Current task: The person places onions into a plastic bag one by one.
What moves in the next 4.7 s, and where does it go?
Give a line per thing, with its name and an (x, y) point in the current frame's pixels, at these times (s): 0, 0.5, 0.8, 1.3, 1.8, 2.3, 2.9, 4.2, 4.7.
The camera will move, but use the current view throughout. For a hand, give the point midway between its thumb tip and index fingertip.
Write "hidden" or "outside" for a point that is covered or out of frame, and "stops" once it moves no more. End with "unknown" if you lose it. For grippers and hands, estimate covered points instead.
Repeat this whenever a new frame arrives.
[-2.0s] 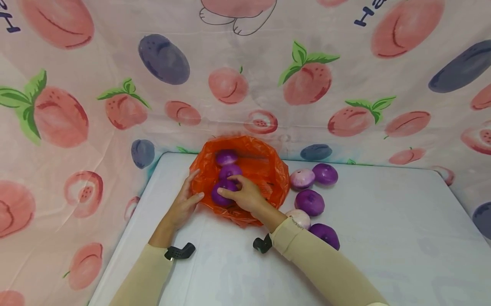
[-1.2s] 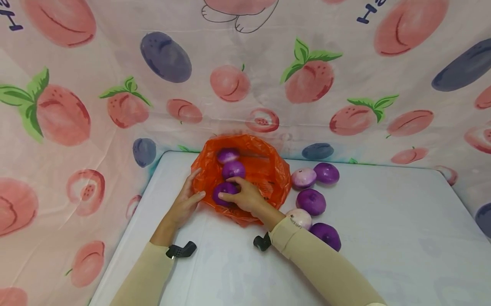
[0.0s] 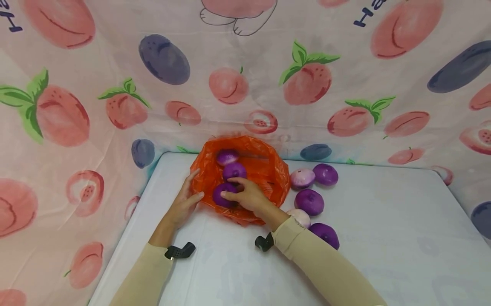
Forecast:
right hand: (226, 186) (228, 183) (231, 181) (243, 173) (261, 167) (279, 162) (305, 159) (326, 167) (325, 169)

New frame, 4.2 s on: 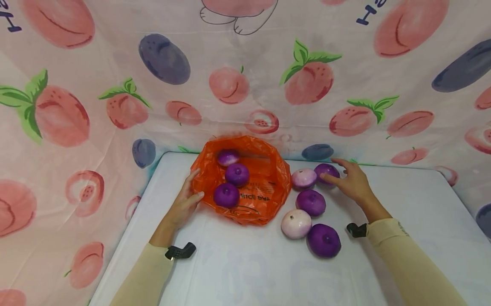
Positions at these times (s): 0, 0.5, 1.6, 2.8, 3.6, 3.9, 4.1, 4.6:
purple onion: (327, 174) (327, 175) (328, 176) (325, 172) (305, 172) (294, 170) (284, 169) (260, 170)
right hand: (328, 167) (327, 169) (328, 171) (325, 166) (306, 165) (295, 165) (284, 164) (259, 166)

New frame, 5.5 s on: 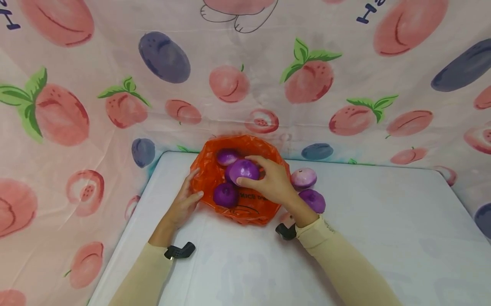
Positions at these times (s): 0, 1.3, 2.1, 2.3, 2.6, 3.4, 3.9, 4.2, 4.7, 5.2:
purple onion: (243, 173) (241, 179) (243, 186) stops
right hand: (243, 169) (240, 176) (242, 184) (240, 185) (240, 186) (242, 181) (247, 175) (258, 167) (279, 165) (301, 166)

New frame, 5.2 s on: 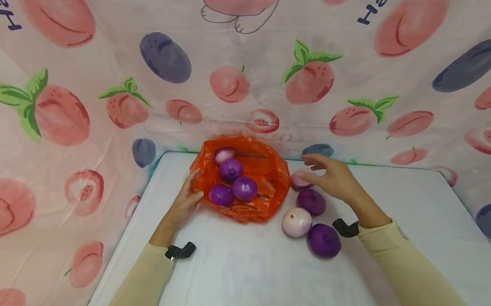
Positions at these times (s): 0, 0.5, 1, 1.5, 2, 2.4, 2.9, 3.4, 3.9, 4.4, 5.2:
pale pink onion: (303, 179) (303, 179) (303, 179) (303, 179) (304, 178) (304, 178) (306, 179) (308, 178) (308, 177) (302, 177) (280, 184)
right hand: (301, 166) (309, 169) (311, 172) (308, 173) (306, 174) (306, 175) (308, 174) (311, 173) (311, 173) (304, 174) (284, 178)

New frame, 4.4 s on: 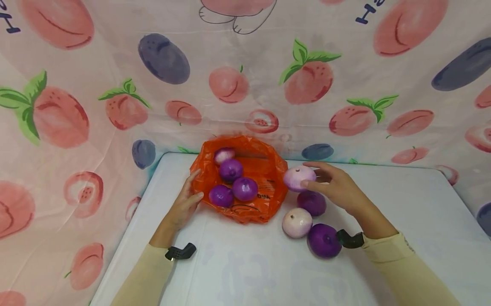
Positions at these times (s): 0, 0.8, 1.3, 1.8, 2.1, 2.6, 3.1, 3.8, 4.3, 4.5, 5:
pale pink onion: (300, 178) (280, 184) (260, 187) (247, 190) stops
right hand: (303, 173) (284, 178) (264, 182) (251, 185) (249, 187) (248, 188) (248, 190) (249, 187) stops

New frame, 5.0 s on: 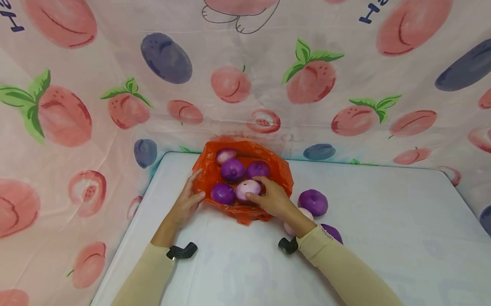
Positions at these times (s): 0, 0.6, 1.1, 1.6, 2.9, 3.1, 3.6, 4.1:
right hand: (251, 186) (252, 185) (257, 184) (262, 181) (310, 179) (315, 181) (317, 191) (318, 195)

